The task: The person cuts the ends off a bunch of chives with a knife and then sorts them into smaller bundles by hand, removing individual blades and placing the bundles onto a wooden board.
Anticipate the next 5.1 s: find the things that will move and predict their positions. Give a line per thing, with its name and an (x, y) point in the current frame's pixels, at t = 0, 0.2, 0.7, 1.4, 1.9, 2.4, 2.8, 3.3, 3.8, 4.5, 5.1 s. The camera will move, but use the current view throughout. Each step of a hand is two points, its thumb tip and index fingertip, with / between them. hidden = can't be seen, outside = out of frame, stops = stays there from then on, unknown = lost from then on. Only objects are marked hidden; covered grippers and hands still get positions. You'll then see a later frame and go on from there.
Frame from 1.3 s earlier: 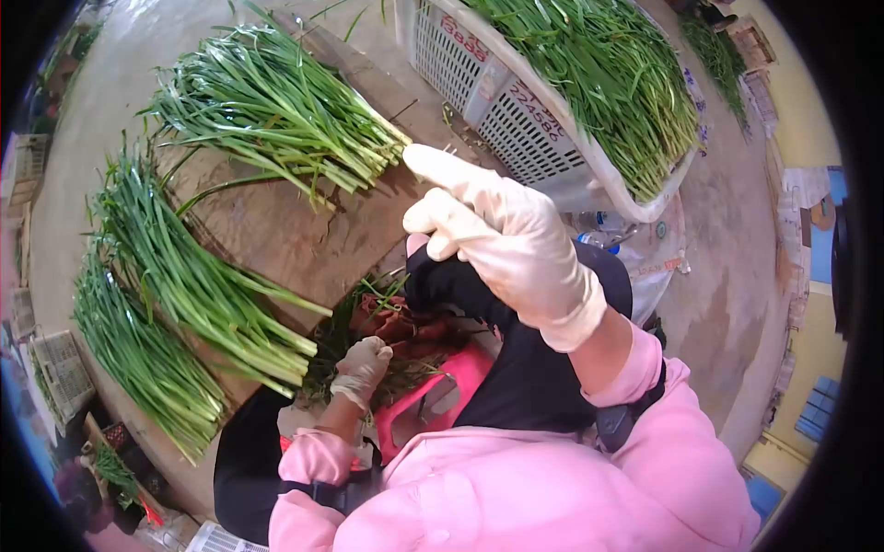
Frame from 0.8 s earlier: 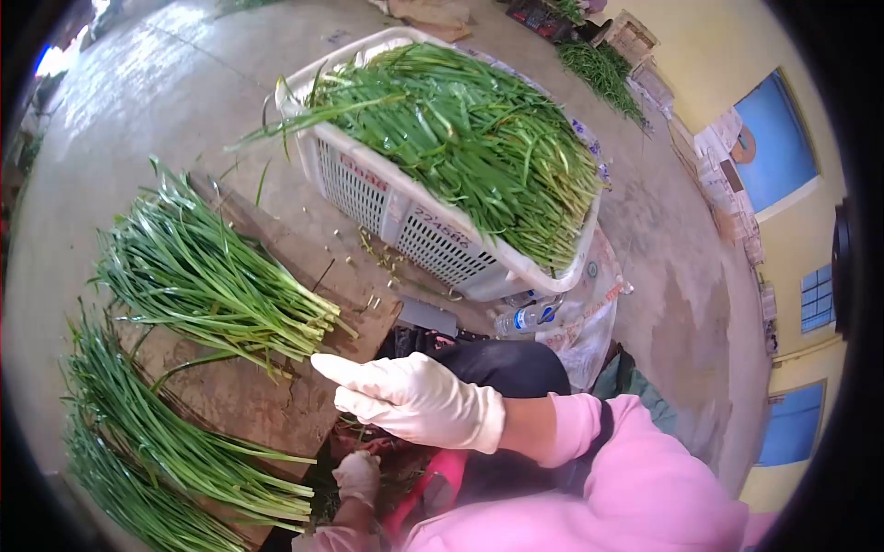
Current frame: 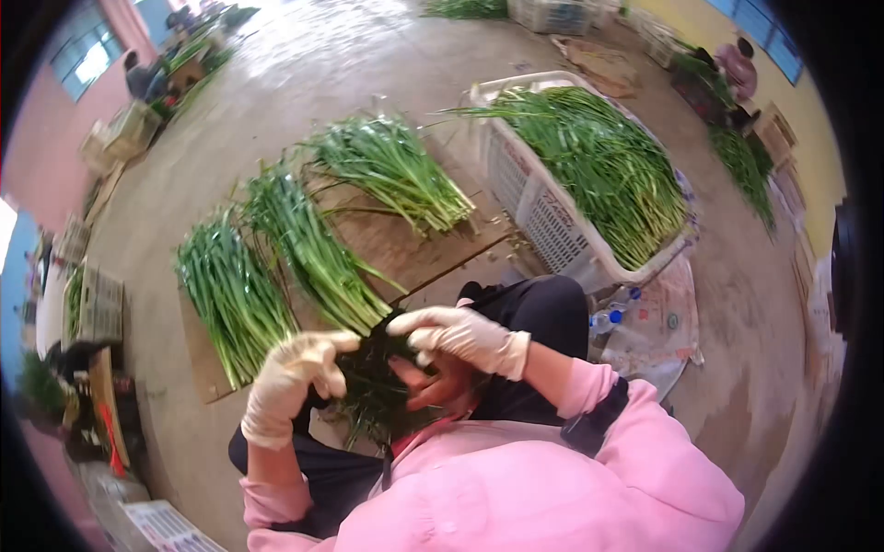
reddish-brown cloth rag: (439, 381) (439, 381) (429, 324) (440, 305) (437, 277) (427, 304) (419, 352) (439, 376) (432, 374) (421, 371) (421, 371)
left hand: (329, 351)/(347, 348) (295, 296)/(300, 292) (402, 309)/(413, 303) (332, 276)/(336, 249) (331, 274)/(337, 247) (332, 272)/(338, 244) (329, 269)/(337, 243) (306, 263)/(303, 235) (321, 316)/(350, 331) (329, 323)/(347, 331) (331, 313)/(346, 315)
right hand: (413, 339)/(399, 329) (434, 304)/(432, 282) (400, 295)/(409, 225) (368, 322)/(347, 310) (341, 284)/(320, 273) (347, 334)/(324, 328) (353, 296)/(329, 285) (409, 348)/(413, 342) (356, 326)/(364, 321) (332, 304)/(335, 295) (484, 218)/(479, 206)

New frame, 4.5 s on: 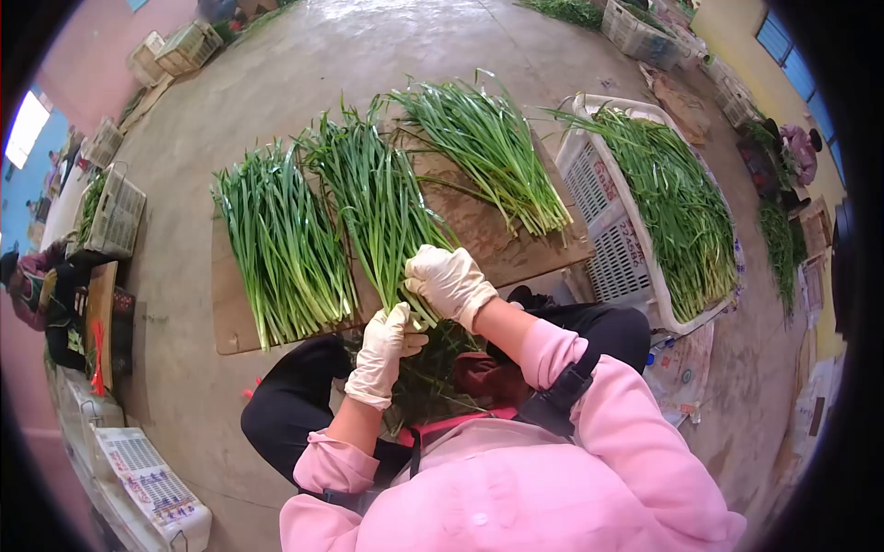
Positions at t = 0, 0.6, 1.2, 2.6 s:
left hand: (401, 302)/(415, 315) (409, 293)/(420, 297) (440, 293)/(433, 290) (407, 305)/(411, 306)
right hand: (411, 283)/(416, 274) (590, 238)/(587, 225) (438, 302)/(444, 259) (449, 329)/(447, 296)

